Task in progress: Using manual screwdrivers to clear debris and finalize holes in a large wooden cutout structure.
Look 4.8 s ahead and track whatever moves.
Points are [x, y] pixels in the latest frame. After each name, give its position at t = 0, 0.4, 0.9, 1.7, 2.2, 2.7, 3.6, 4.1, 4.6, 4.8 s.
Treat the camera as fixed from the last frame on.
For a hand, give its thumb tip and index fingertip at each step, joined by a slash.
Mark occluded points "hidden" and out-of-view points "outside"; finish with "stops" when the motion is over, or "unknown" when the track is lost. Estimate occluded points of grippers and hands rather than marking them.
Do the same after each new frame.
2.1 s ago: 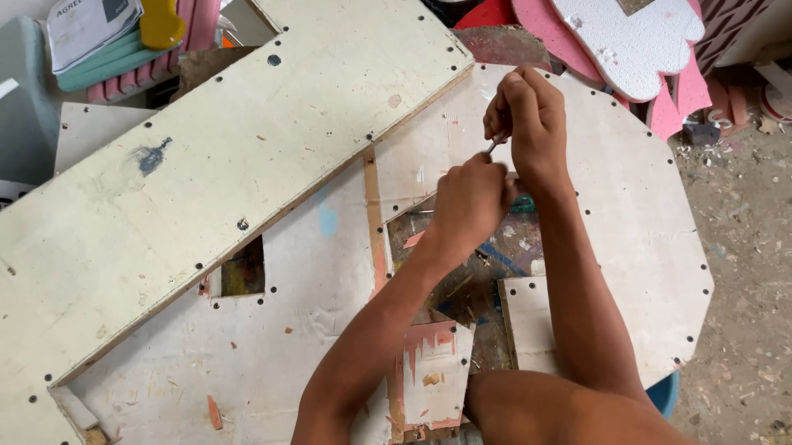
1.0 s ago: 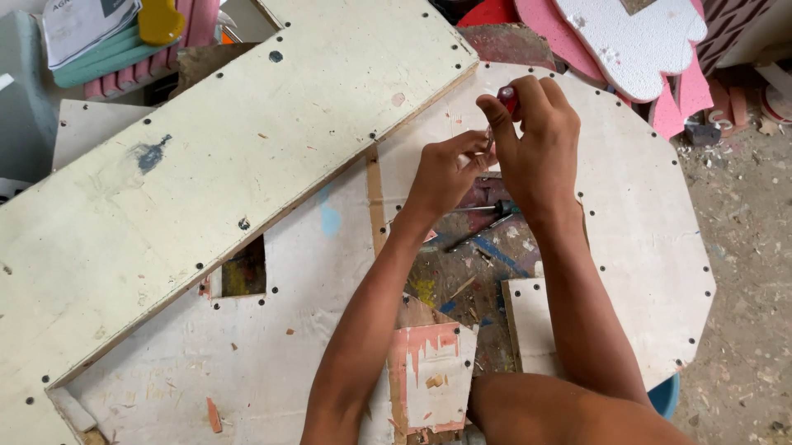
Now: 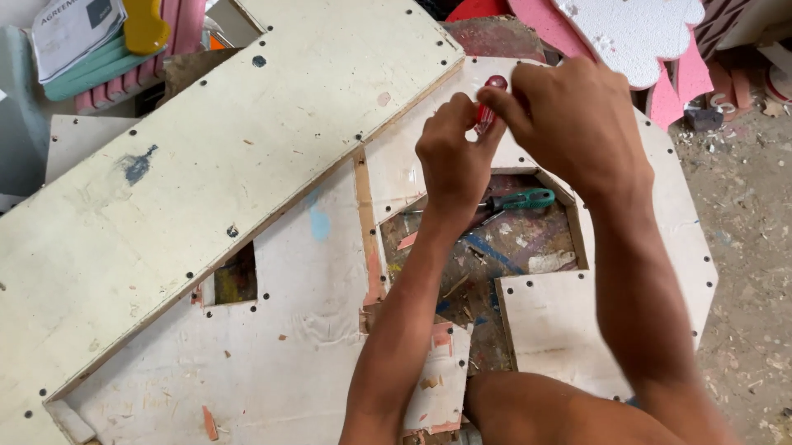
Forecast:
red-handled screwdriver: [485, 111] [494, 116] [493, 122] [489, 123] [487, 125] [490, 126] [493, 123] [489, 122] [491, 118] [486, 129]
left hand: [503, 112]/[484, 116] [509, 122]/[517, 101] [521, 128]/[489, 110] [506, 134]/[496, 126] [515, 139]/[497, 107] [518, 144]/[505, 109] [505, 144]/[504, 119] [503, 138]/[502, 110] [502, 144]/[483, 123] [515, 147]/[495, 124]
right hand: [486, 91]/[530, 103] [493, 94]/[535, 119] [495, 93]/[535, 101] [501, 125]/[483, 115] [488, 109]/[500, 115] [491, 107]/[495, 112] [506, 114]/[506, 120] [510, 117]/[487, 117] [480, 118]/[481, 76] [497, 112]/[498, 118]

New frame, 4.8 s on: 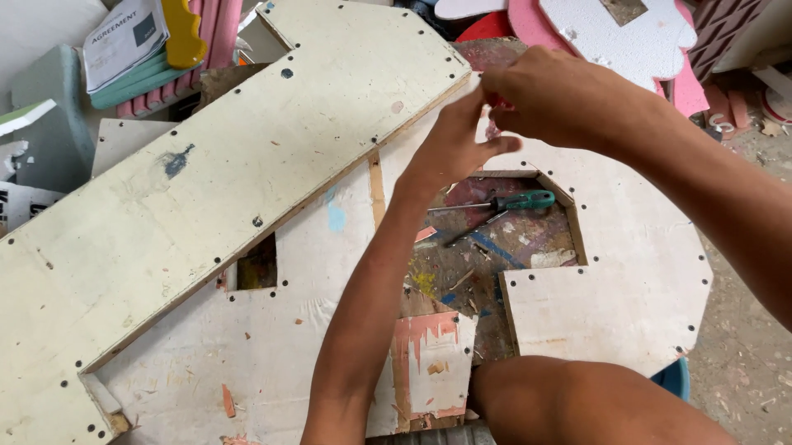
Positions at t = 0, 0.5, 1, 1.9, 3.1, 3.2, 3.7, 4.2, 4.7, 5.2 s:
red-handled screwdriver: [493, 125] [496, 124] [496, 128] [496, 126] [547, 230] [530, 236] stops
black drill bit: [475, 229] [475, 229] [475, 229] [475, 229] [475, 229] [475, 229] [470, 206] [508, 157] [487, 155] [486, 156]
left hand: [518, 142]/[501, 122] [511, 144]/[511, 126] [498, 131]/[508, 111] [494, 136]/[509, 117] [457, 141]/[456, 146] [455, 170]/[457, 169] [450, 209]/[452, 206] [441, 196]/[444, 200] stops
right hand: [502, 109]/[502, 115] [504, 119]/[494, 93] [503, 118]/[489, 118] [498, 119]/[495, 108] [564, 239]/[550, 219] [552, 243]/[540, 222] [504, 220]/[492, 216] [536, 161]/[532, 156] [508, 149]/[502, 148] [499, 152]/[497, 154]

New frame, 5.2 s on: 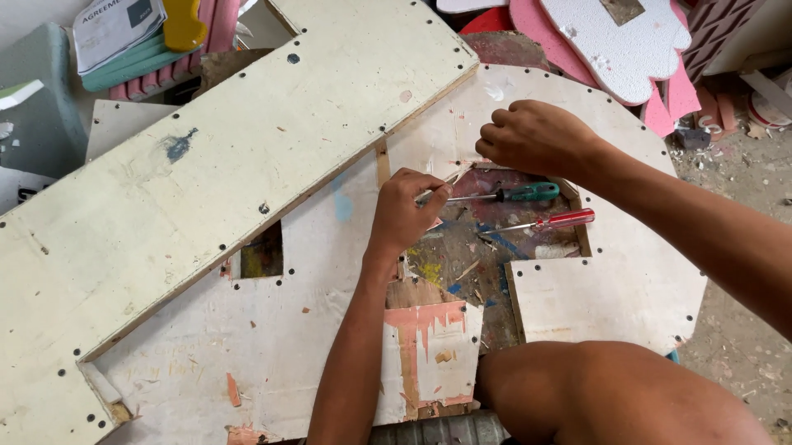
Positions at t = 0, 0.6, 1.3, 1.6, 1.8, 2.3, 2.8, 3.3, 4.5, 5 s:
black drill bit: [493, 149] [491, 150] [489, 152] [488, 153] [490, 152] hidden hidden hidden [493, 151] [506, 137]
right hand: [507, 144]/[505, 147] [502, 145]/[515, 141] [511, 147]/[515, 148] [510, 148]/[524, 153] [500, 144]/[519, 145] [500, 151]/[510, 153] [495, 148]/[512, 147] [499, 151]/[509, 152] [496, 153]/[502, 160] [502, 155]/[509, 160]

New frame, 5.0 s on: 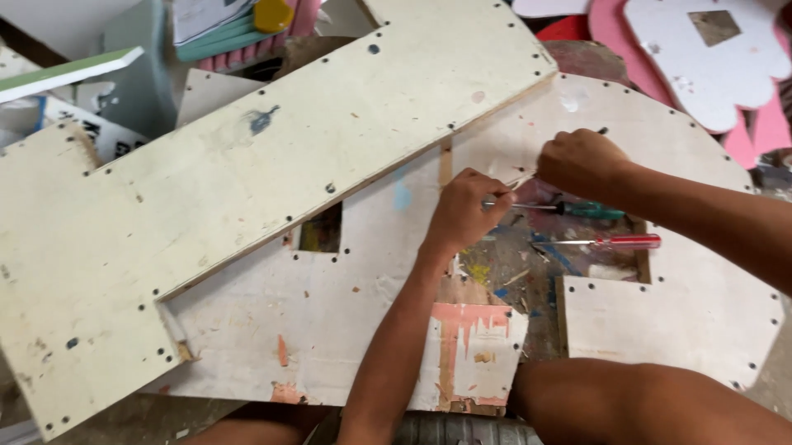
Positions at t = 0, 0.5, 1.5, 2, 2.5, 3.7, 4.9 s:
black drill bit: [575, 150] [572, 147] [566, 142] hidden hidden [520, 184] [579, 146]
left hand: [508, 196]/[510, 196] [512, 200]/[510, 201] [509, 197]/[511, 198] [511, 199]/[512, 199] [512, 196]/[512, 202] [532, 232]/[526, 207] [513, 188]/[515, 192]
right hand: [568, 167]/[574, 173] [573, 156]/[578, 177] [575, 155]/[580, 165] [565, 171]/[573, 178] [560, 170]/[570, 163] [523, 236]/[521, 201] [594, 141]/[577, 143]

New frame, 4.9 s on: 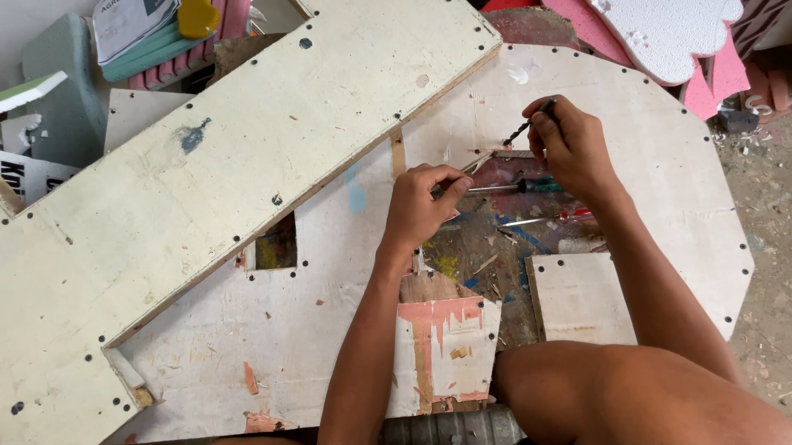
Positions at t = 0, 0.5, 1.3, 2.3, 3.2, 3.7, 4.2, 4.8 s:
black drill bit: [528, 122] [524, 123] [520, 122] [522, 123] [520, 113] [518, 120] [515, 127] [553, 124]
left hand: [465, 176]/[469, 180] [468, 180]/[469, 182] [528, 130]/[533, 125] [520, 130]/[530, 125] [518, 131]/[524, 127] [501, 132]/[506, 132] [525, 136]/[514, 136] [498, 124]/[518, 104]
right hand: [542, 115]/[526, 119] [522, 111]/[539, 122] [534, 115]/[544, 116] [535, 107]/[547, 109] [549, 102]/[540, 101] [510, 124]/[528, 138] [512, 95]/[552, 126] [536, 88]/[584, 108]

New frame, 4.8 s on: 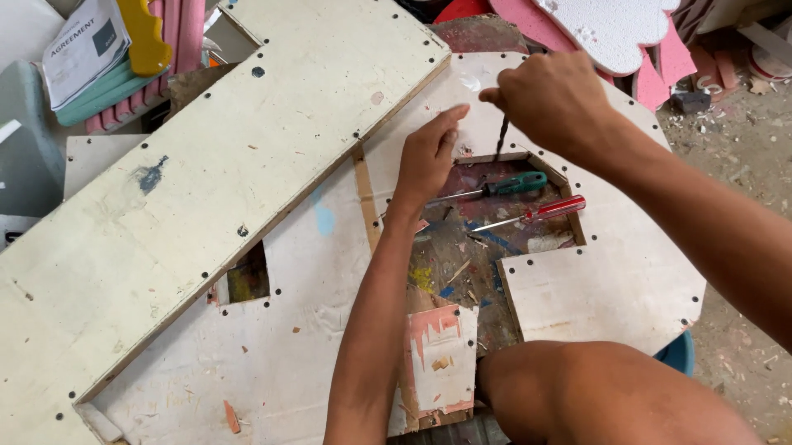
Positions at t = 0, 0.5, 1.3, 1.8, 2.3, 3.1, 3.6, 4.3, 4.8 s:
black drill bit: [504, 129] [499, 114] [479, 130] [475, 131] hidden hidden hidden [472, 145] [524, 117]
left hand: [453, 133]/[469, 112] [446, 144]/[467, 132] [477, 144]/[475, 152] [471, 141]/[474, 152] [465, 143]/[464, 161] [472, 140]/[469, 148] [469, 145]/[478, 140] [456, 132]/[456, 120] [453, 131]/[446, 120]
right hand: [483, 96]/[530, 111] [504, 96]/[512, 99] [509, 121]/[496, 123] [493, 121]/[492, 121] [505, 129]/[511, 134] [485, 124]/[496, 127] [484, 144]/[501, 144] [485, 141]/[498, 147] [521, 111]/[517, 143]

